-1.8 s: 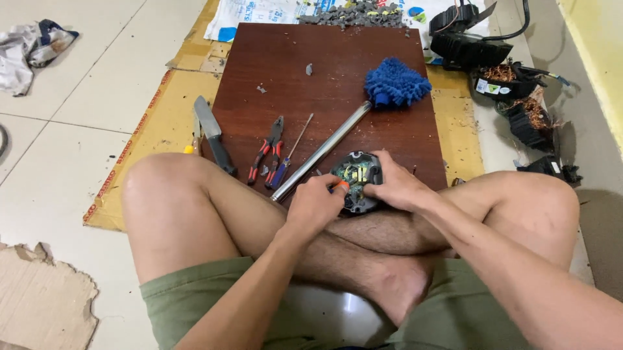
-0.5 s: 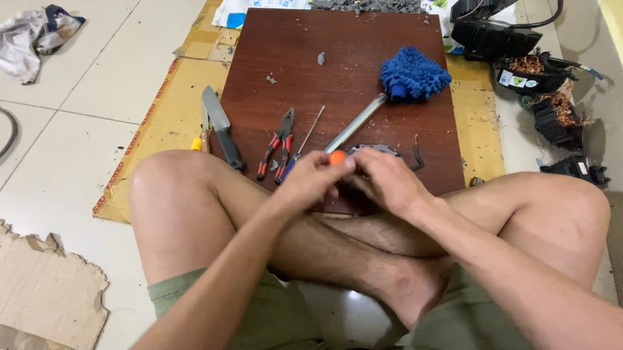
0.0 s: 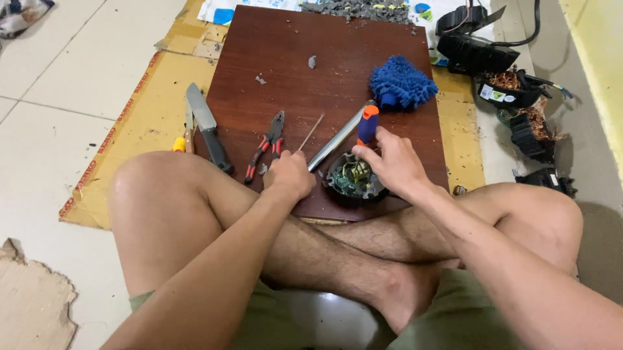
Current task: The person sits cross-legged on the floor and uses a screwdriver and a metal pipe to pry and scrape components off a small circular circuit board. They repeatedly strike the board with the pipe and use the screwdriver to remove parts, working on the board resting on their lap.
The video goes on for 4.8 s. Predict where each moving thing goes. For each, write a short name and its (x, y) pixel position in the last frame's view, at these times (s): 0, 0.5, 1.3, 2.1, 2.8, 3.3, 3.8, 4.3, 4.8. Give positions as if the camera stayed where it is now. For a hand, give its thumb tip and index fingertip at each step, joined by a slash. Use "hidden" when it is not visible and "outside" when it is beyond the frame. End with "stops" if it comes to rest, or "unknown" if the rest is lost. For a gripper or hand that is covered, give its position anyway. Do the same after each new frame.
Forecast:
blue and orange screwdriver: (367, 130) (354, 132) (349, 132) (350, 132) (358, 127) (362, 133) (357, 136) (356, 137) (361, 135)
shiny metal pipe: (333, 143) (316, 151) (317, 150) (318, 150) (292, 153) (287, 259) (288, 265) (282, 274) (284, 276)
left hand: (309, 177)/(298, 165) (304, 176)/(298, 169) (305, 176)/(298, 169) (313, 175)/(299, 160) (324, 148)/(320, 151) (329, 194)/(324, 221) (333, 201)/(327, 225) stops

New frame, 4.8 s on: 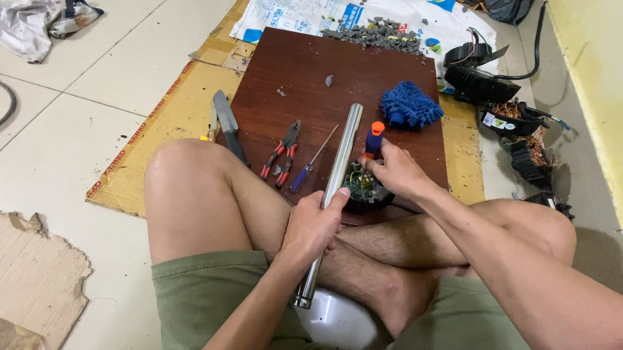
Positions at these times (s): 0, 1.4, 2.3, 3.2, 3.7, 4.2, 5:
blue and orange screwdriver: (374, 142) (377, 160) (375, 159) (378, 157) (379, 151) stops
shiny metal pipe: (330, 203) (358, 169) (329, 167) (333, 163) (357, 163) (364, 157) (361, 156)
left hand: (345, 196)/(339, 220) (360, 176)/(339, 191) (341, 162)/(323, 181) (345, 156)/(326, 175) (363, 163)/(346, 179) (370, 157)/(348, 166) (368, 155)/(350, 170)
right hand: (360, 165)/(366, 160) (359, 174)/(374, 175) (368, 179)/(374, 172) (368, 174)/(375, 167) (369, 168)/(376, 156) (370, 167)/(377, 153) (375, 170)/(382, 156)

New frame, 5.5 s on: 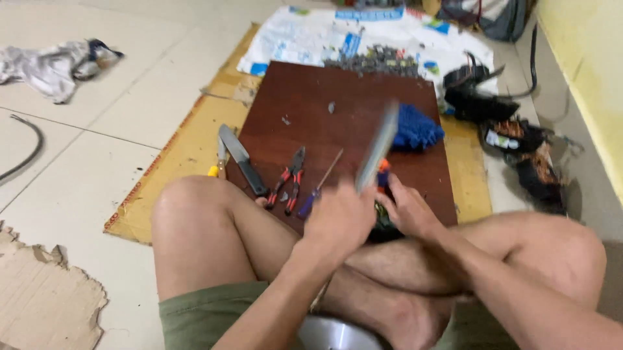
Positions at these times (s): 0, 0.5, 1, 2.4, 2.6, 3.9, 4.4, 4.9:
round black housing with circuit board: (384, 222) (384, 222) (384, 222) (378, 215) (377, 215) (396, 202) (387, 212) (385, 213)
blue and orange screwdriver: (384, 177) (385, 178) (385, 180) (357, 217) (360, 218) hidden (368, 220) (365, 218)
shiny metal pipe: (362, 185) (327, 212) (326, 170) stops
left hand: (368, 193)/(349, 190) (339, 197)/(323, 210) (318, 189)/(313, 175) (360, 217)/(358, 216) (357, 223)/(358, 220) (380, 202)/(380, 210) (368, 224)/(367, 220) (367, 220)/(367, 217)
right hand: (372, 195)/(383, 179) (377, 195)/(386, 181) (379, 197)/(386, 185) (367, 203)/(381, 202) (373, 204)/(383, 192) (398, 197)/(411, 178) (392, 200)/(399, 189) (382, 199)/(384, 188)

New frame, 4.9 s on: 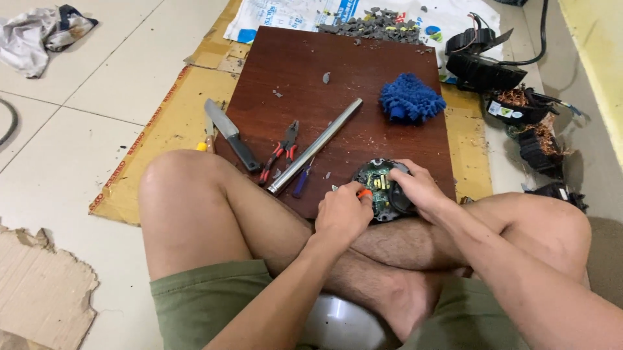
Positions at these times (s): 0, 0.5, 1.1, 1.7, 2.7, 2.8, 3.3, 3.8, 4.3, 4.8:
round black housing with circuit board: (384, 190) (382, 188) (382, 189) (384, 189) (381, 189) (381, 189) (380, 169) (385, 178) (383, 189) (384, 189)
left hand: (365, 197)/(366, 194) (369, 195)/(368, 194) (369, 195)/(367, 196) (370, 193)/(366, 195) (365, 188)/(362, 189) (364, 191)/(361, 190) (385, 183)/(384, 184) (375, 189)/(382, 197) (365, 199)/(361, 200) (363, 196)/(360, 197)
right hand: (380, 175)/(383, 164) (383, 174)/(388, 167) (383, 174)/(388, 170) (384, 174)/(391, 169) (387, 171)/(393, 164) (382, 173)/(387, 165) (388, 168)/(392, 155) (393, 176)/(399, 155) (389, 175)/(390, 162) (383, 177)/(383, 164)

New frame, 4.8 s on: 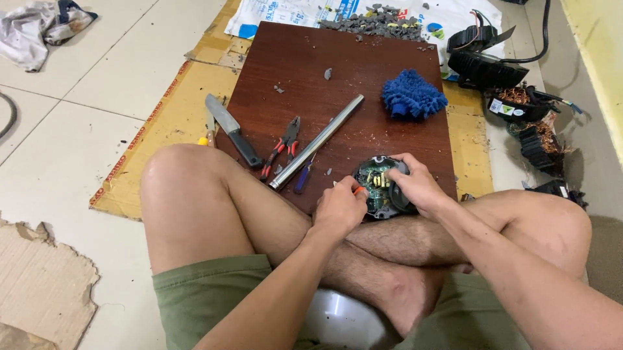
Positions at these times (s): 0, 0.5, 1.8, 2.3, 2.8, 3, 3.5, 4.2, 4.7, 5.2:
round black housing with circuit board: (383, 187) (384, 187) (377, 183) (377, 188) (378, 188) (378, 186) (377, 186) (379, 182) (378, 171) (386, 186)
left hand: (362, 193)/(359, 195) (363, 194)/(359, 192) (368, 198)/(366, 192) (355, 199)/(351, 198) (360, 198)/(360, 195) (362, 195)/(361, 195) (363, 199)/(356, 200) (366, 192)/(361, 184) (388, 189)/(387, 196) (370, 180)/(361, 182)
right hand: (382, 175)/(382, 162) (381, 174)/(381, 161) (389, 173)/(402, 168) (371, 184)/(389, 167) (376, 186)/(386, 165) (373, 187)/(383, 164) (376, 187)/(385, 162) (375, 188)/(385, 162) (387, 184)/(392, 162) (381, 188)/(383, 162)

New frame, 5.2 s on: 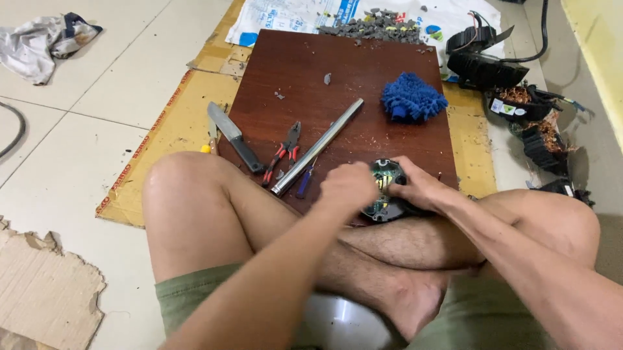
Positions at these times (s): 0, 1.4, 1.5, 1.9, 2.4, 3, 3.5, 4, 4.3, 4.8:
round black housing with circuit board: (386, 189) (373, 189) (373, 189) (364, 176) (367, 187) (362, 191) stops
blue and orange screwdriver: hidden (358, 191) (361, 194) (367, 183) (359, 188) (394, 142) (388, 136) (376, 140) (372, 147) (381, 152)
shiny metal pipe: (318, 147) (318, 147) (318, 147) (318, 147) (318, 147) (315, 143) (314, 139) (319, 118) (339, 146) (350, 161)
left hand: (369, 183)/(361, 185) (361, 196)/(360, 196) (363, 198)/(360, 198) (371, 175)/(352, 180) (353, 180)/(351, 182) (328, 149)/(310, 146) (307, 159)/(295, 162) (342, 127)/(336, 140) (357, 147)/(344, 170) (361, 163)/(347, 182)
right hand: (380, 191)/(382, 164) (378, 190)/(378, 164) (377, 189)/(378, 165) (380, 198)/(374, 178) (378, 196)/(376, 166) (383, 158)/(390, 162) (375, 153)/(384, 154) (369, 162)/(381, 159) (367, 173)/(376, 163) (372, 177)/(381, 167)

